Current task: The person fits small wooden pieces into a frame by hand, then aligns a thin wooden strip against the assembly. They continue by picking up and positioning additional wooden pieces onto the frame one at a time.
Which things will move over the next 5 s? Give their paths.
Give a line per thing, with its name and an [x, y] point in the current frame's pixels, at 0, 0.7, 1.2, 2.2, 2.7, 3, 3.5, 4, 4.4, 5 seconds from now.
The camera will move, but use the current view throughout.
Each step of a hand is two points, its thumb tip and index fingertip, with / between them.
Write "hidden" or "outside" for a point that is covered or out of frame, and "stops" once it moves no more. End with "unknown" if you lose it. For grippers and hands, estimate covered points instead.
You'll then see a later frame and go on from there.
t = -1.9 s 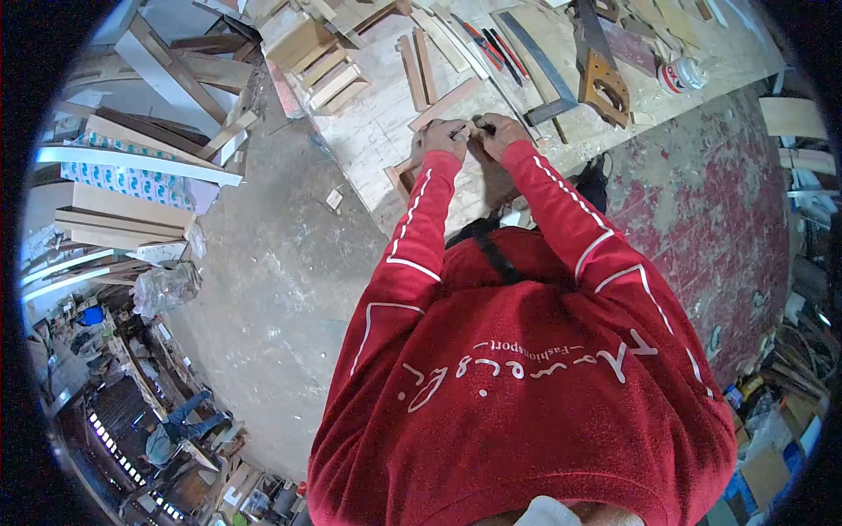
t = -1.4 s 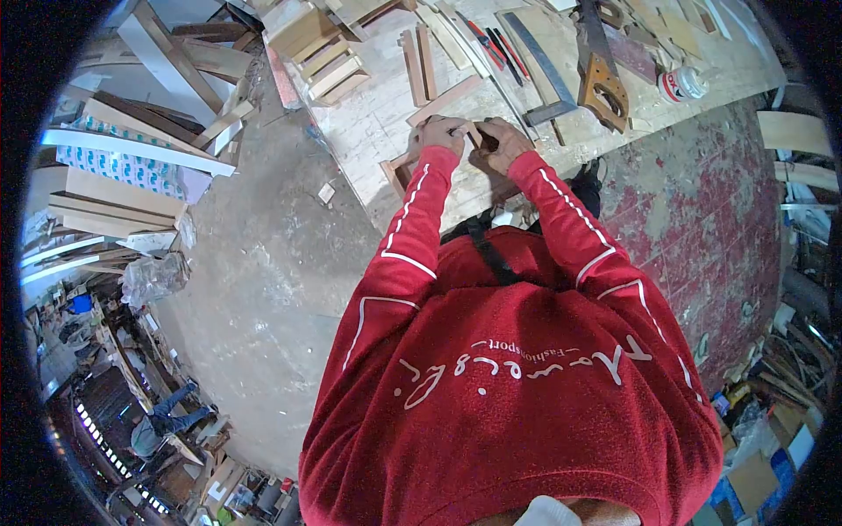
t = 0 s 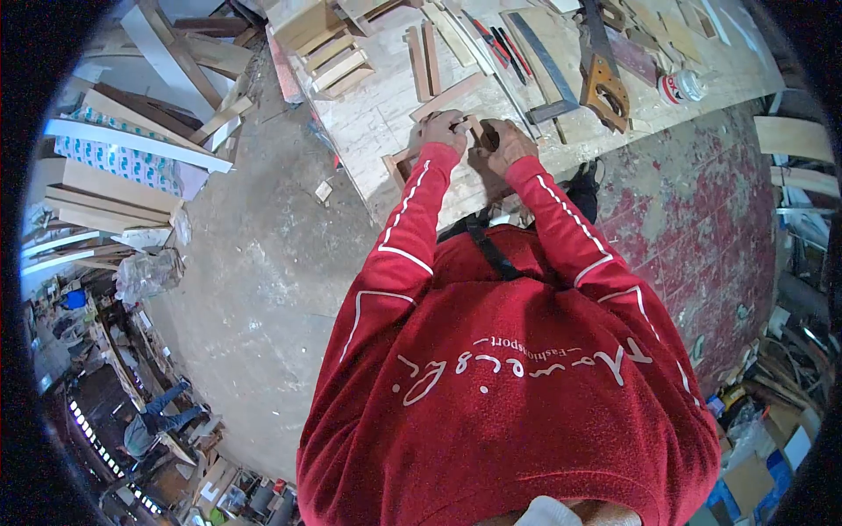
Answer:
U-shaped wooden frame: [421, 139] [432, 141] [432, 141] [432, 141] [441, 136] [443, 134] [438, 135] stops
left hand: [461, 126]/[461, 118] [359, 195]/[352, 184] [373, 196]/[357, 192] [361, 192]/[343, 183] [423, 158]/[420, 134] [446, 148]/[447, 130] stops
right hand: [480, 150]/[488, 129] [519, 165]/[522, 167] [525, 174]/[527, 180] [507, 159]/[516, 143] [484, 145]/[498, 125] [484, 142]/[486, 126] [481, 134]/[481, 122] [475, 120]/[479, 116] stops

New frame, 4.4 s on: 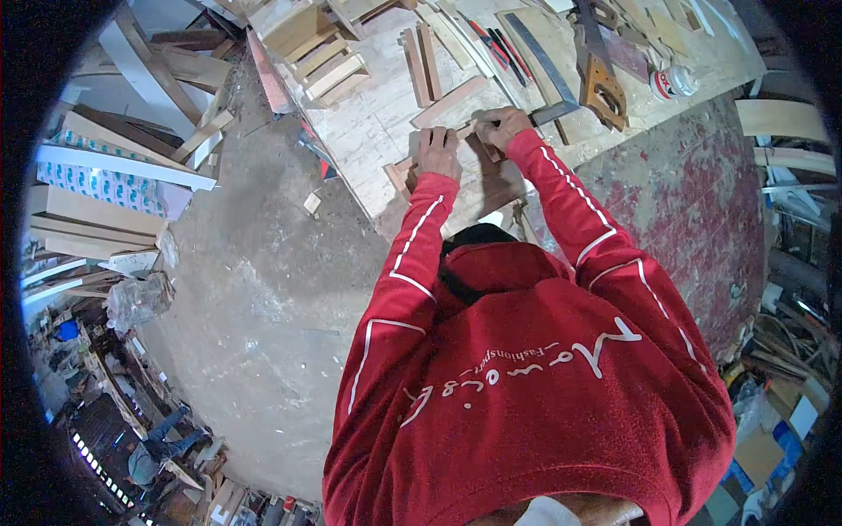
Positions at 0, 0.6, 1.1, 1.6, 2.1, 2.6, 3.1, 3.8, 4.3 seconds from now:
U-shaped wooden frame: [437, 142] [438, 143] [441, 142] [440, 143] [440, 143] [434, 151] [432, 150] [432, 152] [423, 156]
thin wooden strip: [449, 100] [449, 100] [449, 100] [449, 100] [449, 100] [449, 100] [445, 103] [477, 86] [479, 91]
grooved wooden strip: [416, 68] [416, 68] [416, 68] [416, 68] [416, 68] [416, 68] [416, 68] [429, 44] [429, 44]
grooved wooden strip: [430, 63] [430, 63] [430, 63] [430, 63] [430, 63] [430, 63] [430, 63] [443, 40] [442, 42]
left hand: [449, 148]/[454, 134] [451, 151]/[453, 133] [430, 160]/[418, 137] [432, 161]/[431, 142] [429, 164]/[433, 145] [422, 168]/[427, 152] [421, 168]/[420, 151] [419, 169]/[419, 152] [382, 174]/[367, 164]
right hand: [478, 124]/[477, 117] [484, 125]/[482, 117] [493, 123]/[489, 118] [500, 122]/[493, 114] [493, 133]/[489, 122] [487, 139]/[481, 129] [480, 100]/[462, 82] [491, 107]/[501, 90] [495, 141]/[499, 125]

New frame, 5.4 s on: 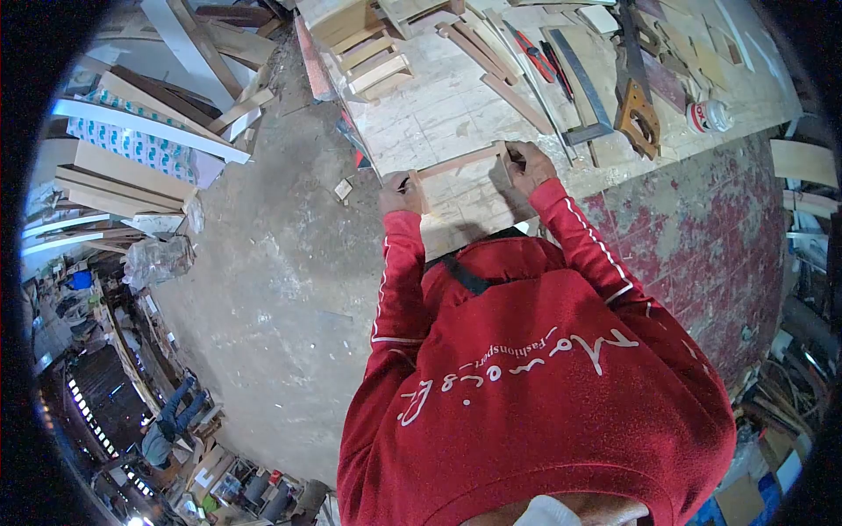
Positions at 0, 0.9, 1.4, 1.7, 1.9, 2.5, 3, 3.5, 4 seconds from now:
U-shaped wooden frame: [457, 162] [458, 162] [459, 162] [458, 162] [458, 161] [458, 161] [455, 162] [437, 147] [424, 125]
left hand: [409, 178]/[409, 172] [416, 175]/[408, 175] [419, 174]/[409, 176] [419, 172]/[410, 175] [417, 174]/[408, 176] [414, 172]/[408, 174] [411, 171]/[405, 173] [395, 160]/[392, 162] [384, 140]/[381, 143]
right hand: [509, 162]/[509, 148] [508, 148]/[508, 140] [502, 147]/[505, 138] [502, 144]/[506, 138] [506, 142]/[509, 139] [511, 149]/[507, 140] [504, 148]/[504, 141] [487, 126]/[489, 124] [476, 104]/[470, 99]

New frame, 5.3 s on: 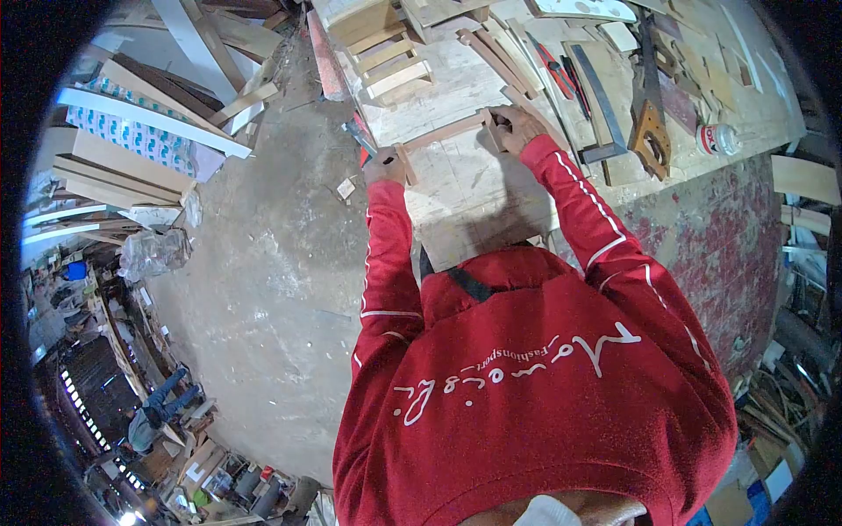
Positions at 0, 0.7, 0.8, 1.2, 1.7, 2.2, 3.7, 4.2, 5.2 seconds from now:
grooved wooden strip: [493, 62] [493, 62] [493, 62] [493, 62] [493, 62] [493, 62] [510, 62] [497, 185] [460, 186]
grooved wooden strip: [507, 62] [507, 62] [507, 62] [507, 62] [507, 62] [507, 62] [527, 58] [516, 189] [531, 189]
left hand: [396, 147]/[396, 148] [399, 150]/[399, 149] [400, 149]/[398, 149] [398, 153]/[394, 151] [393, 194]/[389, 188] [414, 209]/[407, 194] [463, 214]/[457, 196] [493, 180]/[481, 168] [477, 192]/[469, 188]
right hand: [491, 121]/[491, 111] [490, 124]/[492, 113] [489, 125]/[492, 118] [495, 126]/[495, 115] [526, 170]/[530, 170] [529, 171]/[534, 170] [524, 89]/[540, 78] [524, 218]/[536, 204] [546, 187]/[550, 175]

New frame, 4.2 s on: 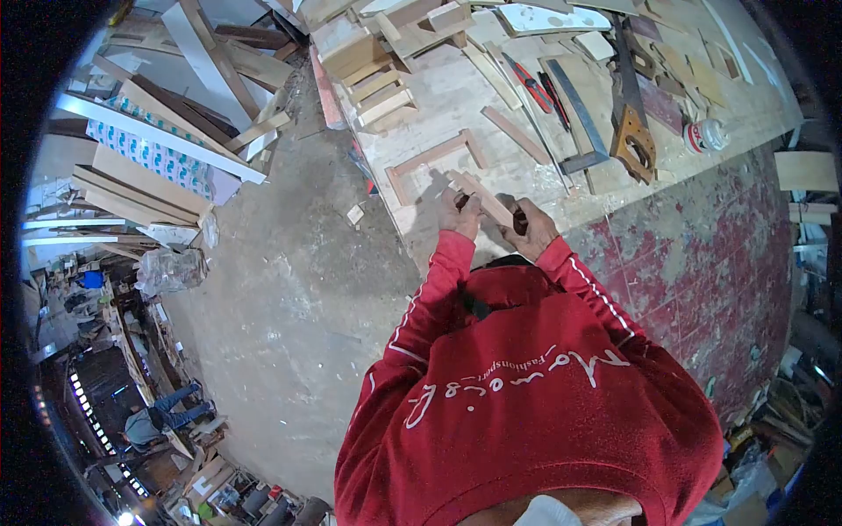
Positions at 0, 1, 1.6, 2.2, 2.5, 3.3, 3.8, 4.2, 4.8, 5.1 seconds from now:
thin wooden strip: [516, 134] [516, 134] [517, 136] [495, 187] [494, 194] [490, 207] [495, 205] [494, 208] stops
grooved wooden strip: [479, 201] [444, 204] [444, 203] [452, 193] [453, 201] [451, 212] stops
left hand: [476, 197]/[465, 186] [459, 208]/[452, 205] [457, 202]/[456, 204] [454, 194]/[457, 192] [454, 199]/[453, 189] [453, 209]/[454, 192] stops
right hand: [505, 230]/[517, 217] [525, 199]/[528, 186] [523, 144]/[524, 132] [523, 197]/[512, 183] [519, 203]/[507, 189] [521, 215]/[506, 202] [524, 220]/[514, 200] [523, 222]/[514, 204] [516, 224]/[507, 202] [518, 219]/[505, 204]

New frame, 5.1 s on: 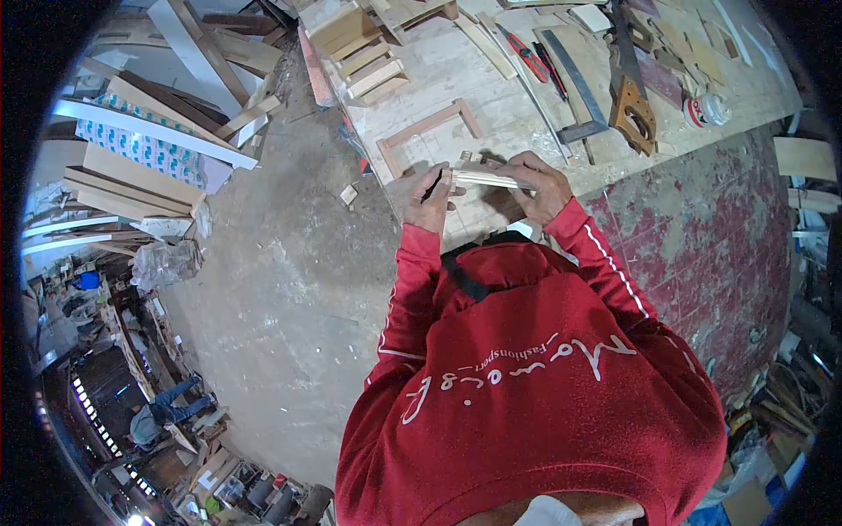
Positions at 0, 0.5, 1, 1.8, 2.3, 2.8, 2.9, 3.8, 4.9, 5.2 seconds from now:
grooved wooden strip: [446, 181] [446, 182] [448, 182] [452, 186] [448, 190] [444, 190] [443, 189] [450, 186] [446, 214] [447, 215]

